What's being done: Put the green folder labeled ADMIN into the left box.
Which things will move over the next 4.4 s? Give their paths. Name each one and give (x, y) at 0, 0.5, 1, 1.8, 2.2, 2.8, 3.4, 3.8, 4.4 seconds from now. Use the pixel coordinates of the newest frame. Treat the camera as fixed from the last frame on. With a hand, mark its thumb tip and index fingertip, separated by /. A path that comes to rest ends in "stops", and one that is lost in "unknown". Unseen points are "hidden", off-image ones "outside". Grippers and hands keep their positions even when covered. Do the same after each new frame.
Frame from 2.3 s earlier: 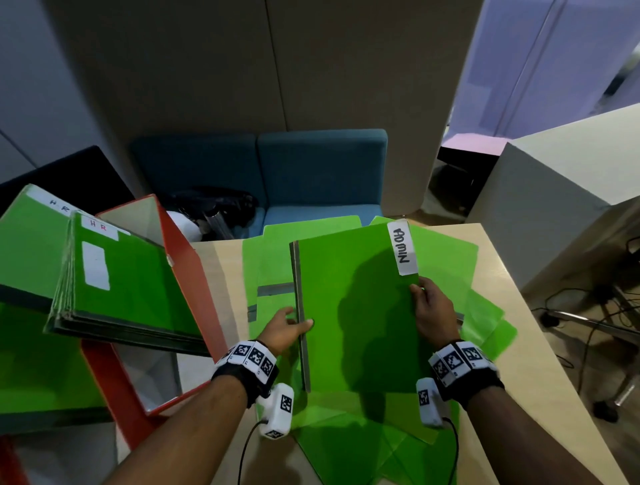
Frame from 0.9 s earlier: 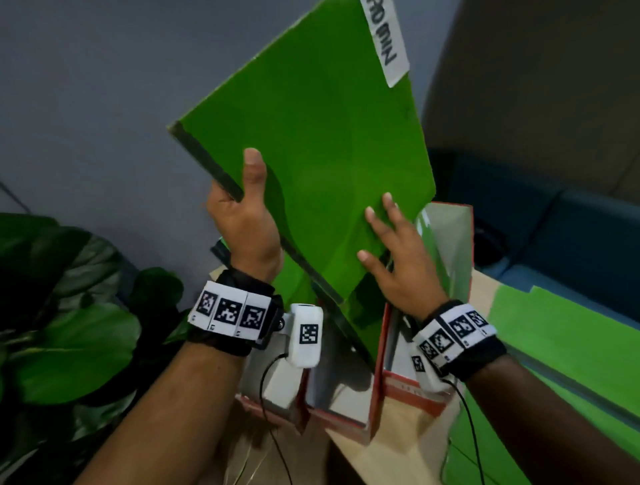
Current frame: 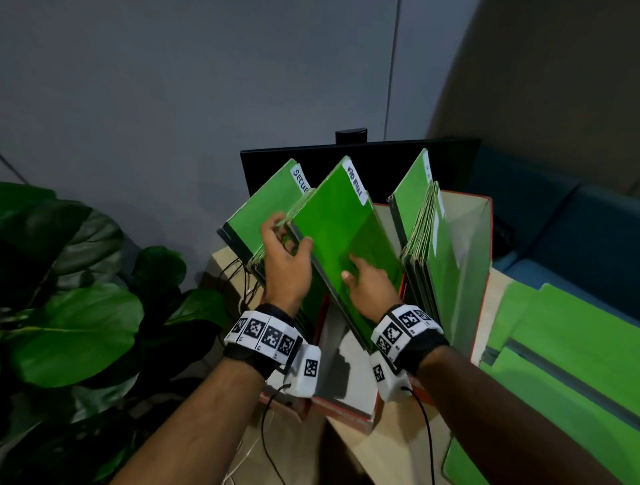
green folder with black ADMIN corner label: (340, 235) (361, 258) (350, 270) stops
green folder with red ADMIN label: (575, 388) (575, 388) (575, 388) (606, 407) (628, 409) outside (623, 416) (633, 403) (588, 198)
left hand: (309, 236)/(285, 214) (335, 267)/(329, 252) (526, 349)/(542, 351) outside outside/(623, 479) outside (558, 361)/(502, 338) (581, 361)/(564, 345) (555, 229)/(494, 184)
right hand: (343, 271)/(352, 255) (350, 291)/(357, 275) (539, 351)/(530, 341) outside outside outside outside outside (562, 323)/(618, 284)

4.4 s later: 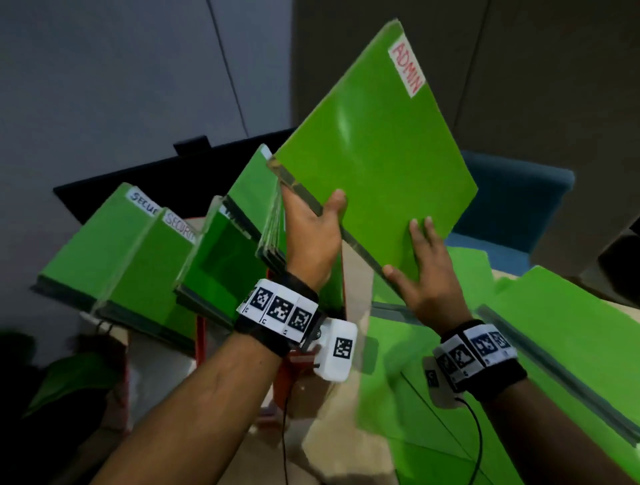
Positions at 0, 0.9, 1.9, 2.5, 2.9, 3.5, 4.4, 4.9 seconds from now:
green folder with red ADMIN label: (378, 160) (55, 150) (222, 260) (231, 259) (238, 279) stops
green folder with central ADMIN label: (560, 372) (560, 372) (560, 372) (560, 372) (560, 372) (573, 363) (580, 361) (566, 354)
left hand: (343, 193)/(293, 166) outside (198, 274)/(158, 252) (217, 270)/(201, 261) (369, 295)/(370, 285) (432, 362)/(426, 348) (429, 286)/(420, 278) (436, 323)/(452, 340)
right hand: (383, 265)/(412, 221) (186, 256)/(158, 221) (220, 333)/(227, 286) (243, 320)/(244, 314) (408, 315)/(400, 312) (577, 413)/(573, 402) (448, 369)/(457, 343) (447, 357)/(446, 331)

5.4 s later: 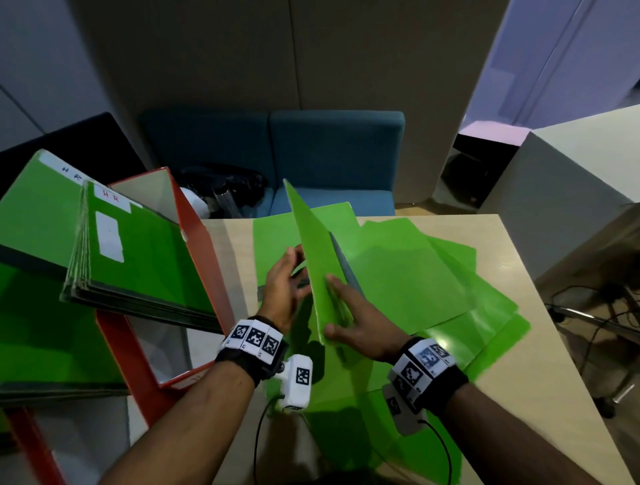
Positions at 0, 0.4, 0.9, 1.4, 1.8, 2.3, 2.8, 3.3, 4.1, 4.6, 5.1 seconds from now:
green folder with central ADMIN label: (335, 280) (367, 268) (389, 282) (336, 247) (158, 182) outside outside (32, 312) (56, 336) stops
green folder with mixed-case Admin label: (275, 248) (275, 248) (275, 248) (275, 248) (275, 248) (275, 248) (275, 248) (275, 248) (275, 248) (323, 286) (344, 282)
left hand: (295, 252)/(308, 250) (347, 316)/(340, 303) (354, 310)/(346, 314) (314, 267)/(296, 252) (142, 214)/(133, 204) outside outside outside (241, 283)/(228, 245) (338, 361)/(342, 330) (342, 413)/(355, 348)
right hand: (317, 324)/(326, 273) (397, 269)/(393, 244) (455, 297)/(442, 267) (377, 266)/(390, 234) (184, 250)/(200, 186) outside outside (71, 395)/(8, 352) (292, 273)/(283, 269) (405, 330)/(405, 322) (416, 339)/(427, 317)

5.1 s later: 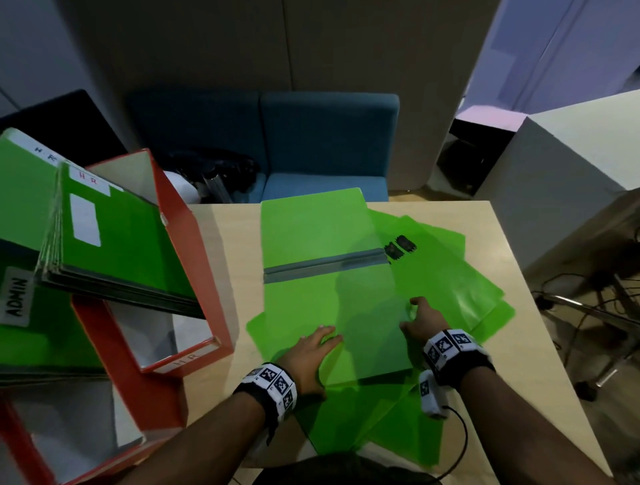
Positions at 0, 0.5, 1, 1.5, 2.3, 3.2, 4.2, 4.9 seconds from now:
green folder with mixed-case Admin label: (328, 268) (354, 274) (355, 280) (340, 268) (307, 232) (323, 201) (365, 189) (300, 196)
left hand: (326, 396)/(341, 333) (283, 359)/(324, 330) (289, 342)/(302, 332) (340, 270)/(319, 273) (258, 227)/(256, 218) (353, 218)/(324, 207) (279, 217)/(229, 209) (242, 191)/(238, 174)
right hand: (401, 325)/(414, 303) (410, 338)/(392, 318) (390, 318)/(395, 302) (348, 301)/(349, 299) (383, 263)/(389, 266) (341, 249)/(337, 257) (466, 223)/(461, 202) (365, 209)/(373, 186)

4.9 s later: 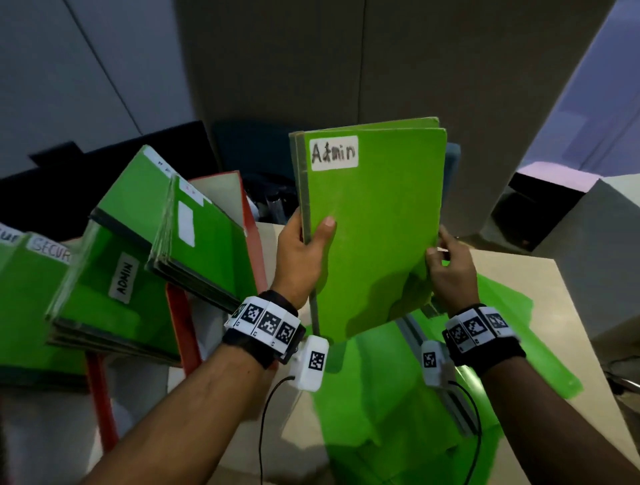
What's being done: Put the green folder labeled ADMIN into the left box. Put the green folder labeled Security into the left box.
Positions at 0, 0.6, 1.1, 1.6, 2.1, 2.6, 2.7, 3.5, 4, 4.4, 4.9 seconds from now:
green folder with mixed-case Admin label: (372, 228) (148, 155) outside (36, 268) (121, 273) (126, 273) (123, 269) (125, 301) stops
left hand: (330, 217)/(328, 203) (120, 202)/(88, 181) outside outside (64, 310)/(38, 284) (86, 314)/(60, 299) (93, 305)/(72, 286) (333, 304)/(343, 298) (335, 332)/(337, 321) (313, 330)/(300, 318) (318, 335)/(291, 334)
right hand: (430, 249)/(439, 228) (177, 264)/(192, 206) outside (83, 356)/(62, 303) (135, 357)/(119, 302) (146, 343)/(133, 305) (157, 339)/(135, 313) (393, 313)/(388, 301) (430, 343)/(428, 323) (428, 364)/(427, 338) (426, 365)/(427, 339)

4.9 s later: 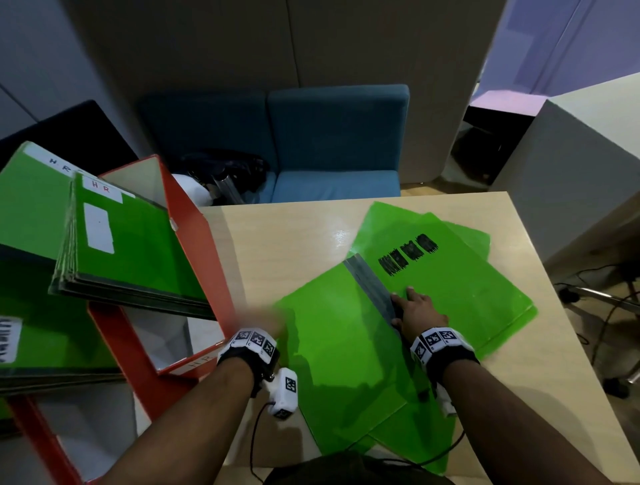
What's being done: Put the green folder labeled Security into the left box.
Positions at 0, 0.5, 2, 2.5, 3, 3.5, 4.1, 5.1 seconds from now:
green folder labeled Security: (385, 315) (386, 319) (357, 236) (144, 270) outside outside outside outside
left hand: (283, 314)/(257, 318) (281, 284)/(281, 287) (311, 245)/(301, 241) (181, 239)/(162, 236) outside unknown
right hand: (392, 321)/(391, 295) (391, 320)/(393, 295) (417, 259)/(429, 228) (314, 225)/(318, 196) (142, 269)/(128, 197) outside outside outside

